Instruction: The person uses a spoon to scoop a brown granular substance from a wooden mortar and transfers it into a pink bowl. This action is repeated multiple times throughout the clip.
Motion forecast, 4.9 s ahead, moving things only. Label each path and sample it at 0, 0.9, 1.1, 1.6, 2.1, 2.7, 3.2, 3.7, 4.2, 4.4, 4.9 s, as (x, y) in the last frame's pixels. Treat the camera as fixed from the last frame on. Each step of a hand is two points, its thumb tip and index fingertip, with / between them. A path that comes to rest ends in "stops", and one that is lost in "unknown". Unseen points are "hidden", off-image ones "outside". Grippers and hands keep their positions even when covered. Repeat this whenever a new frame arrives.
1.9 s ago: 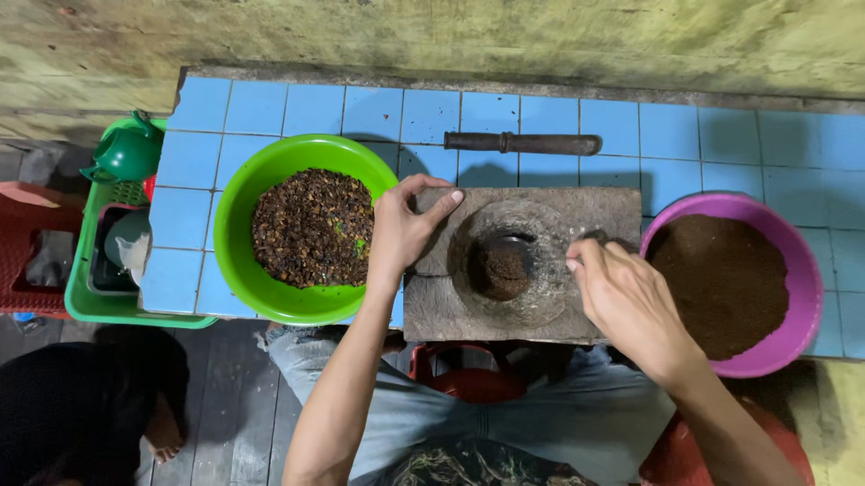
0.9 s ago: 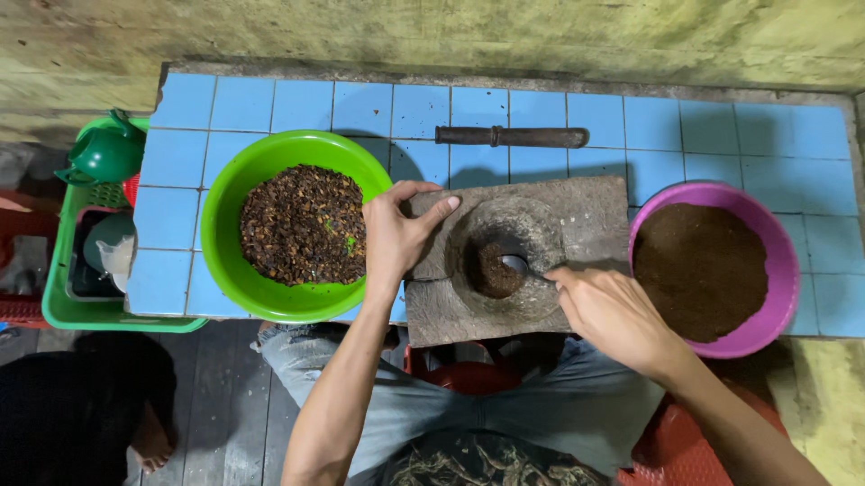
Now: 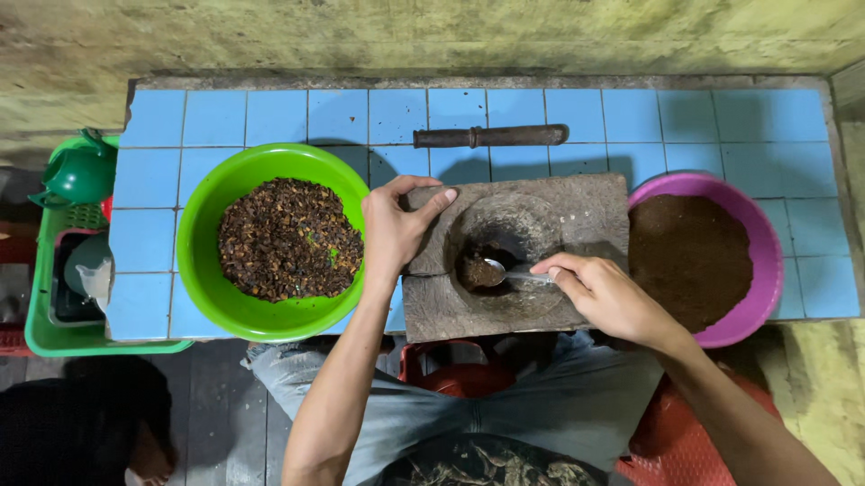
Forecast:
metal spoon: (530, 277) (572, 266) (574, 265) (590, 263) (727, 266) (741, 286) (723, 267) (738, 253) (548, 243) (530, 249) (517, 243)
wooden block mortar: (514, 258) (517, 253) (518, 256) (520, 255) (521, 259) (497, 270) (491, 268) (510, 266) (526, 253) stops
left hand: (453, 199)/(441, 187) (446, 186)/(442, 185) (448, 189)/(442, 188) (449, 190)/(446, 187) (456, 191)/(453, 189) (438, 195)/(435, 191) (432, 195)/(427, 192) (444, 193)/(444, 189) (457, 189)/(456, 188) stops
right hand: (560, 277)/(537, 282) (607, 265)/(585, 266) (612, 263)/(588, 262) (627, 259)/(605, 265) (776, 270)/(746, 267) (773, 299)/(753, 289) (740, 297)/(737, 280) (780, 282)/(760, 272) (592, 251)/(559, 239) (567, 268)/(543, 254) (551, 273)/(514, 247)

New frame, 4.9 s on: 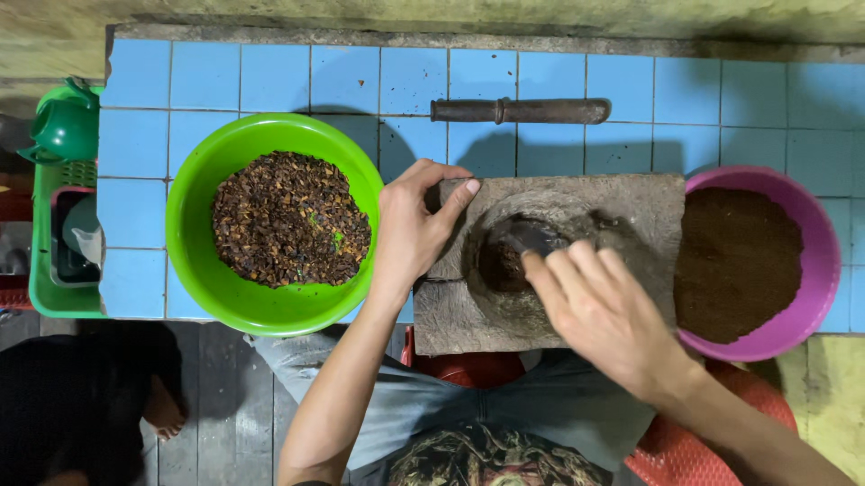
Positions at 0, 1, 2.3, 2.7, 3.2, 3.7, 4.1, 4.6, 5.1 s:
metal spoon: (538, 243) (563, 248) (558, 294) (554, 293) (563, 281) (597, 273) (626, 274) (781, 287) (772, 297)
wooden block mortar: (545, 263) (546, 266) (549, 275) (546, 272) (545, 266) (548, 266) (556, 264) (545, 266) (527, 266)
left hand: (475, 183)/(473, 180) (475, 185)/(473, 178) (487, 233)/(466, 196) (486, 230)/(463, 192) (465, 180)/(464, 189) (466, 184)/(463, 185) (471, 186)/(469, 185) (465, 188)/(464, 188) (461, 187)/(456, 188)
right hand: (575, 279)/(535, 249) (596, 263)/(577, 250) (583, 302)/(581, 321) (581, 293)/(572, 301) (599, 284)/(582, 287) (642, 274)/(619, 284) (671, 275)/(646, 286) (838, 297)/(803, 291) (815, 312)/(786, 308)

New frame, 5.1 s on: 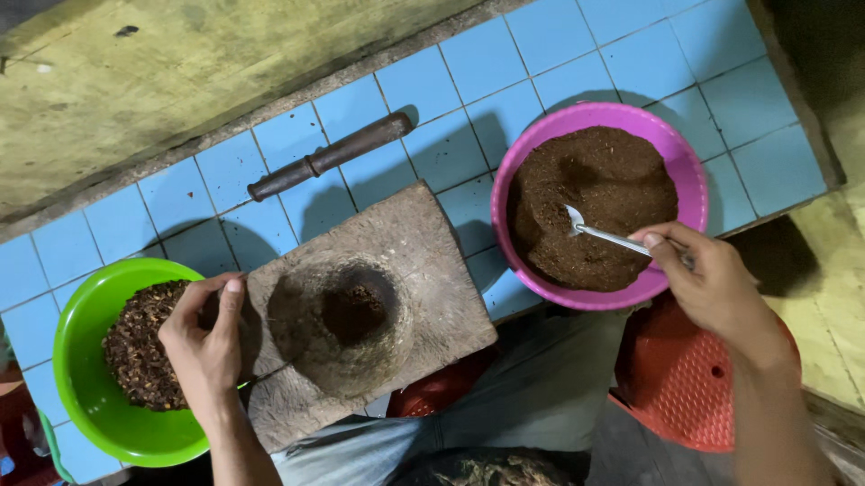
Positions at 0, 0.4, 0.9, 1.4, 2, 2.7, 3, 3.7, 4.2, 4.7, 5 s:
metal spoon: (611, 238) (609, 228) (573, 226) (386, 288) (373, 281) (341, 331) (379, 287) (377, 312) (393, 292) (407, 238) (420, 253)
wooden block mortar: (354, 313) (356, 314) (360, 312) (341, 317) (323, 329) (328, 329) (329, 327) (333, 323) (344, 318) (359, 305) (381, 306)
left hand: (235, 282)/(240, 280) (233, 280)/(240, 284) (235, 282)/(241, 277) (234, 286)/(233, 276) (235, 292)/(231, 281) (234, 291)/(231, 281) (223, 289)/(233, 281) (242, 284)/(237, 278) (243, 280)/(239, 276) (248, 333)/(248, 321) (276, 369)/(283, 356)
right hand: (649, 240)/(631, 242) (628, 245)/(630, 235) (619, 245)/(615, 241) (410, 297)/(418, 295) (409, 296)/(394, 285) (368, 367)/(362, 356) (392, 301)/(398, 295) (388, 317)/(394, 313) (417, 312)/(421, 317) (429, 242)/(435, 242) (438, 263)/(445, 255)

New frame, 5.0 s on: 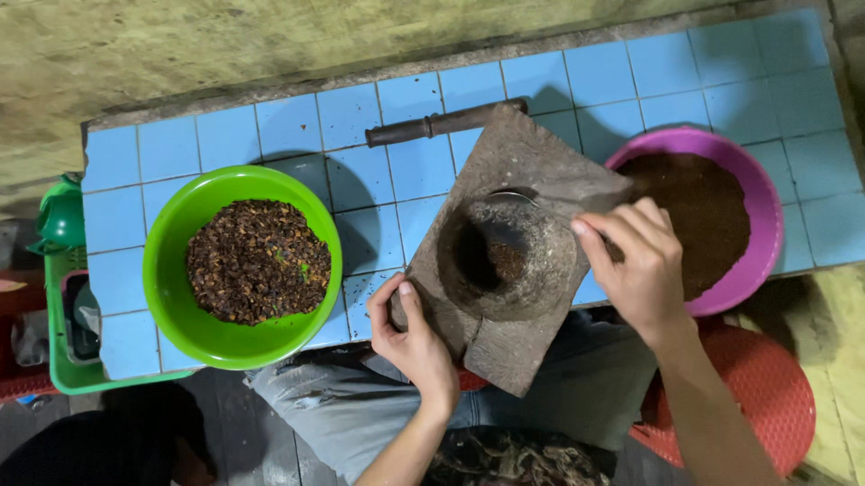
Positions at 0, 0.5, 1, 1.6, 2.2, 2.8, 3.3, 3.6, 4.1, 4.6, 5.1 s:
metal spoon: (556, 213) (549, 245) (532, 270) (519, 273) (549, 265) (570, 246) (592, 235) (649, 234) (752, 248) (743, 238) (613, 237)
wooden block mortar: (510, 252) (517, 252) (515, 250) (514, 252) (509, 250) (505, 251) (508, 253) (525, 256) (538, 259) (537, 256) (527, 254)
left hand: (400, 287)/(403, 280) (452, 240)/(449, 188) (435, 234)/(466, 171) (444, 225)/(458, 170) (444, 215)/(450, 172) (452, 219)/(450, 171) (452, 241)/(457, 172) (463, 252)/(470, 183) (479, 254)/(469, 192) (482, 252)/(473, 187) (463, 254)/(460, 193)
right hand: (573, 225)/(579, 219) (562, 258)/(562, 253) (549, 286)/(559, 299) (537, 269)/(537, 282) (574, 258)/(562, 263) (590, 237)/(586, 246) (622, 213)/(607, 232) (685, 212)/(665, 234) (800, 236)/(777, 249) (777, 248)/(762, 247) (666, 256)/(633, 256)

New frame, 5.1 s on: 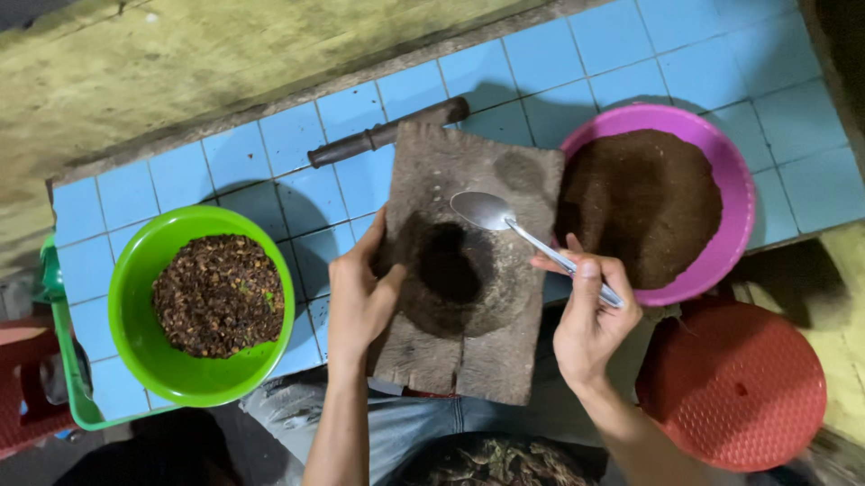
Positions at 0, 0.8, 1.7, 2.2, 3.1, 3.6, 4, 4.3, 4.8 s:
metal spoon: (537, 244) (500, 227) (517, 224) (514, 206) (524, 198) (529, 202) (535, 207) (532, 239) (506, 257)
wooden block mortar: (462, 266) (438, 267) (445, 264) (450, 238) (461, 240) (474, 240) (478, 238) (483, 235) (489, 235)
left hand: (394, 275)/(386, 211) (352, 249)/(372, 220) (356, 265)/(371, 220) (397, 255)/(369, 196) (444, 219)/(396, 113) (433, 124)/(440, 72) (452, 143)/(440, 84) (453, 145)/(446, 87) (459, 143)/(450, 84)
right hand: (590, 260)/(561, 261) (549, 249)/(529, 246) (567, 243)/(543, 245) (565, 222)/(536, 216) (572, 212)/(543, 209) (576, 218)/(547, 218) (584, 224)/(560, 226) (566, 248)/(551, 249) (523, 275)/(512, 253)

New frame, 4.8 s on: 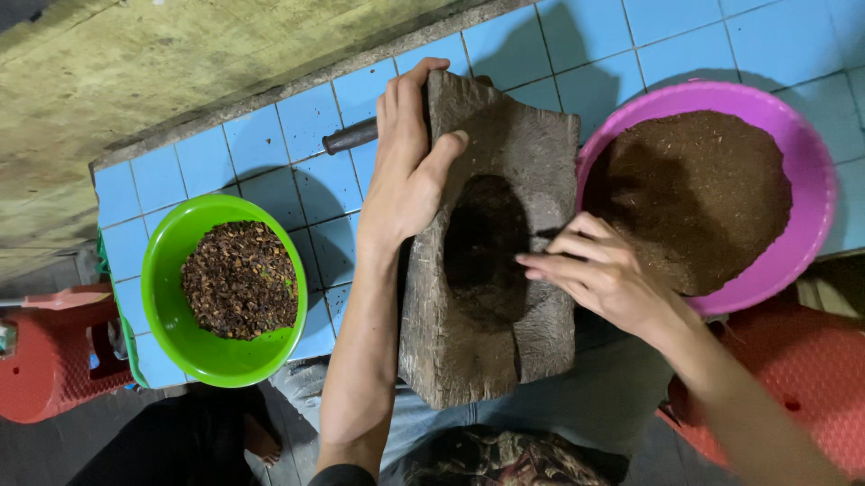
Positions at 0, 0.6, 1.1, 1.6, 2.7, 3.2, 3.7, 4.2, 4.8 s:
metal spoon: (516, 259) (530, 250) (536, 235) (529, 238) (550, 222) (542, 235) (525, 233) (517, 230) (526, 210)
left hand: (457, 139)/(449, 69) (473, 143)/(464, 71) (464, 142)/(456, 73) (450, 141)/(442, 72) (462, 139)/(455, 72) (458, 142)/(450, 74) (446, 139)/(441, 71) (435, 141)/(426, 73) (463, 139)/(451, 67)
right hand: (535, 279)/(521, 256) (558, 265)/(540, 251) (577, 242)/(555, 231) (580, 244)/(554, 229) (598, 232)/(569, 215) (594, 236)/(566, 221) (556, 242)/(540, 224) (567, 231)/(543, 217) (560, 215)/(542, 205)

